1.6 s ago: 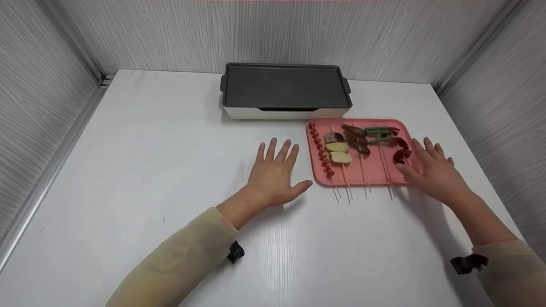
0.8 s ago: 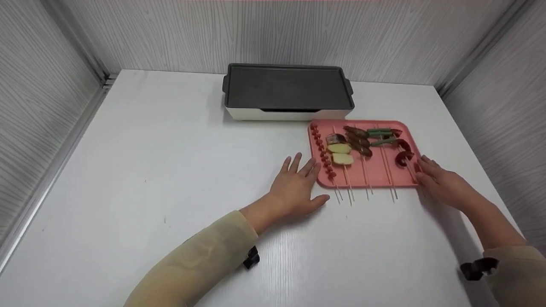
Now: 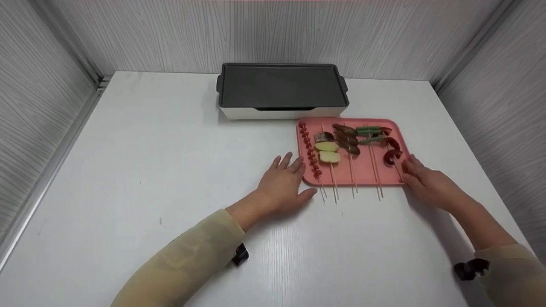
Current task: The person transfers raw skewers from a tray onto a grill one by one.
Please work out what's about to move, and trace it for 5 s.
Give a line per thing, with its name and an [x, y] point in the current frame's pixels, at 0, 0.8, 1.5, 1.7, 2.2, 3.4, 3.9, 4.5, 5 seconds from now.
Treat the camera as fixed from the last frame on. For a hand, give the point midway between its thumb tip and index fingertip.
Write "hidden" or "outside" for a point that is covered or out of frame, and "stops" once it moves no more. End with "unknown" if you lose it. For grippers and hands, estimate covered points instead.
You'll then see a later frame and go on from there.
pink tray: [353, 152] [327, 154] [312, 154] [306, 154] stops
small red meat pieces skewer: [311, 154] [311, 154] [311, 154] [311, 154] [311, 154] [267, 154] [266, 152] [263, 126] [265, 72]
left hand: [306, 172] [275, 172] [259, 172] [253, 172] [253, 172] [262, 189] [263, 186] [254, 172] [257, 116]
right hand: [398, 163] [373, 172] [360, 174] stops

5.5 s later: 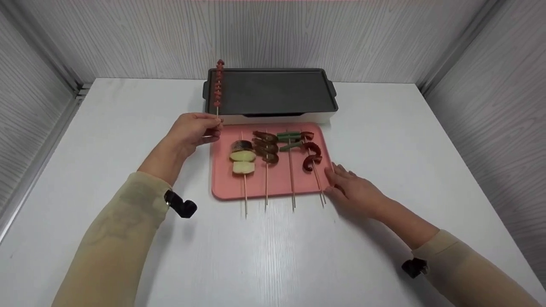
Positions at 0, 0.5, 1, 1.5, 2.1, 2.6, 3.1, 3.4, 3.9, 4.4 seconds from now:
eggplant slices skewer: [243, 160] [243, 160] [243, 160] [243, 160] [243, 160] [241, 158] [238, 160] [237, 153] [243, 108] [239, 84]
left hand: [218, 117] [217, 120] [215, 133] [226, 187] [239, 197] [242, 197] [238, 198] [235, 196] [241, 154] [242, 121]

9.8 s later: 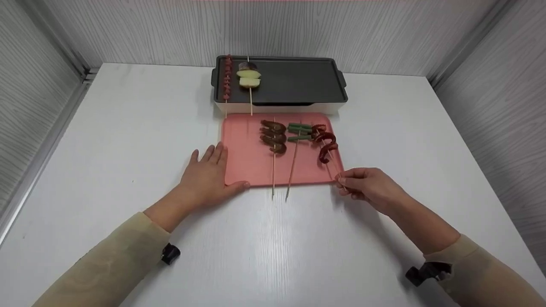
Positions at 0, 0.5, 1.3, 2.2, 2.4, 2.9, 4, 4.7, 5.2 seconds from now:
red octopus tentacle skewer: [327, 143] [333, 136] [339, 92] [333, 65] [331, 68] [326, 77] stops
right hand: [335, 176] [343, 174] [349, 136] [335, 99] [334, 100] [329, 104] [333, 129] [310, 167] [296, 176]

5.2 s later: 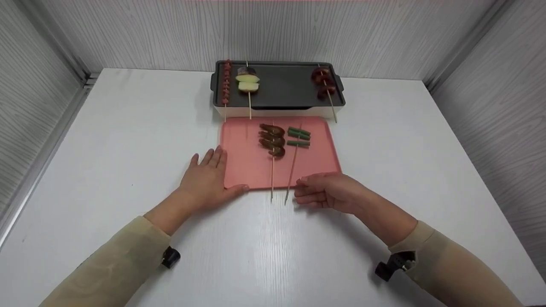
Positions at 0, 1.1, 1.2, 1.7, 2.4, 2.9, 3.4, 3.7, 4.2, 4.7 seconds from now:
green pepper skewer: [299, 138] [298, 138] [298, 138] [304, 139] [309, 120] [302, 92] [300, 70] [300, 66] [303, 70] [301, 72]
right hand: [295, 179] [285, 184] [286, 184] [304, 184] [316, 175] [315, 151] [309, 128] [307, 119] [306, 114] [303, 112]

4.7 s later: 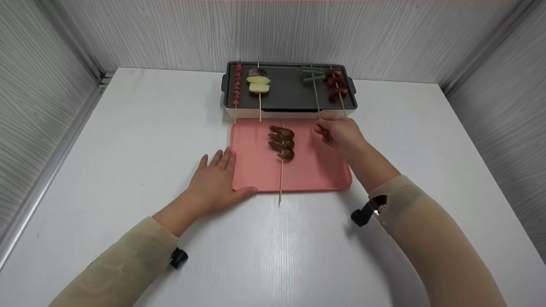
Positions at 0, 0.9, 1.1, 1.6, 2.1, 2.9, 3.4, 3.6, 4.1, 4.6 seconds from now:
right hand: [314, 115] [317, 130] [317, 138] [312, 167] [294, 188] [275, 196] [276, 193] [277, 192] [283, 197] [293, 199]

